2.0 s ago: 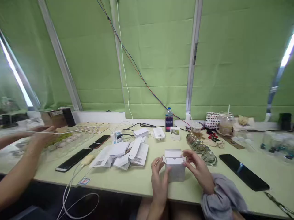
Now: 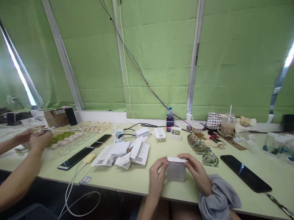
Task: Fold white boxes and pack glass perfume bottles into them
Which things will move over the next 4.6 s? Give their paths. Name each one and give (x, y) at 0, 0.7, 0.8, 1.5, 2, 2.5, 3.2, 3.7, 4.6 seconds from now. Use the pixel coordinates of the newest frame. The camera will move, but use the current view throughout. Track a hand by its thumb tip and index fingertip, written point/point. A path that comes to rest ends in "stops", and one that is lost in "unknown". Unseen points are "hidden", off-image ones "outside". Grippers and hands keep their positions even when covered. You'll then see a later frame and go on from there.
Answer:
white perfume box with flower picture: (176, 169) (176, 169) (176, 169) (176, 170) (176, 169) (177, 169) (177, 171) (178, 170) (185, 170)
left hand: (167, 162)/(171, 159) (169, 158)/(172, 159) (169, 159)/(172, 159) (170, 160)/(171, 159) (169, 162)/(171, 162) (168, 161)/(169, 164) (176, 174)/(169, 160) (173, 170)/(173, 160) (193, 193)/(191, 170)
right hand: (183, 161)/(179, 159) (183, 162)/(178, 159) (183, 161)/(178, 158) (184, 162)/(177, 159) (184, 162)/(177, 159) (185, 163)/(179, 162) (181, 164)/(175, 161) (182, 165)/(174, 159) (190, 166)/(180, 158)

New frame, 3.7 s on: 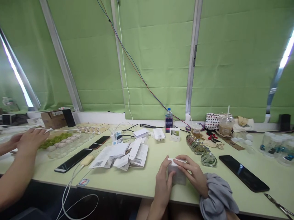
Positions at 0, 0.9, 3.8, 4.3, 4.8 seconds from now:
white perfume box with flower picture: (177, 171) (184, 171) (175, 134) stops
white perfume box with flower picture: (158, 133) (158, 133) (158, 133) (162, 136) (164, 139)
left hand: (171, 171)/(172, 161) (191, 194)/(189, 171) (170, 141)/(167, 132) (156, 135)/(154, 134) (157, 137)/(154, 135)
right hand: (180, 166)/(173, 160) (188, 166)/(179, 159) unknown

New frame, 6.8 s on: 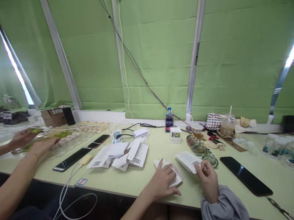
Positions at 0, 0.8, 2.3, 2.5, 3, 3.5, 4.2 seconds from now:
white perfume box with flower picture: (189, 161) (170, 158) stops
plain white cardboard insert: (169, 172) (175, 180) stops
left hand: (183, 196)/(177, 179) (165, 163)/(170, 155) (170, 184)/(166, 155) (171, 184)/(167, 155) (169, 184)/(165, 153) (168, 181)/(165, 153) (166, 178)/(165, 153)
right hand: (196, 162)/(202, 170) (178, 188)/(170, 183) (186, 167)/(177, 154) (184, 166)/(176, 153) (193, 184)/(177, 151) (182, 169)/(176, 150) (179, 167)/(176, 152)

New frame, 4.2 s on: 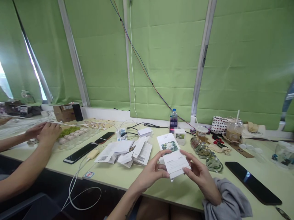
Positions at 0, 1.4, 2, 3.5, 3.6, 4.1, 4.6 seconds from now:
white perfume box with flower picture: (173, 157) (172, 156) (172, 156) (171, 157) (171, 157) (172, 154) (184, 170)
left hand: (170, 177)/(170, 152) (174, 180)/(170, 153) (175, 177)/(170, 153) (171, 178)/(168, 152) (171, 178)/(168, 152) (171, 177)/(171, 154) (177, 188)/(181, 167)
right hand: (184, 167)/(181, 152) (183, 168)/(178, 158) (182, 168)/(177, 158) (180, 170)/(175, 162) (179, 170)/(175, 163) (186, 162)/(182, 151) (188, 166)/(186, 161)

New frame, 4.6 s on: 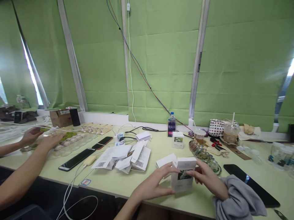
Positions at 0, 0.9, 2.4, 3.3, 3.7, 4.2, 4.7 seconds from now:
plain white cardboard insert: (166, 163) (166, 163) (166, 163) (166, 163) (167, 164) (165, 159) (163, 148)
left hand: (176, 193)/(180, 171) (174, 187)/(178, 164) (180, 187)/(185, 188) (182, 190)/(185, 177) (163, 169)/(160, 156) (164, 170)/(158, 152) (160, 162)/(149, 144)
right hand: (186, 170)/(185, 164) (190, 161)/(192, 168) (184, 160)/(182, 161) (194, 159)/(190, 152) (178, 179)/(178, 173) (194, 170)/(191, 175) (192, 170)/(186, 170)

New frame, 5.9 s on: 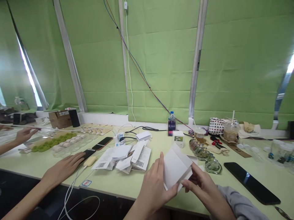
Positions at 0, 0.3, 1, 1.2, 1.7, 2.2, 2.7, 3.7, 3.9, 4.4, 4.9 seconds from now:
white perfume box with flower picture: (192, 166) (192, 166) (192, 166) (192, 166) (192, 166) (189, 181) (187, 183) (181, 181) (179, 178) (179, 178) (177, 178)
plain white cardboard insert: (177, 166) (178, 166) (177, 166) (178, 165) (196, 152) (193, 161) (193, 166) (184, 169) (180, 167) hidden hidden
left hand: (176, 183)/(163, 152) (179, 187)/(170, 157) (176, 183)/(169, 158) (175, 179)/(167, 155) (177, 174)/(168, 155) (184, 184)/(182, 164) (181, 186)/(179, 166) (177, 184)/(177, 166) (174, 181)/(174, 163) (175, 181)/(176, 165) (172, 176)/(175, 174)
right hand: (182, 177)/(179, 160) (185, 171)/(184, 155) (184, 172)/(181, 155) (185, 169)/(180, 160) (211, 159)/(205, 156) (209, 159)/(203, 163) (209, 165)/(206, 172) (190, 170)/(189, 177) (188, 171)/(184, 169) (189, 171)/(189, 177) (184, 172)/(184, 175)

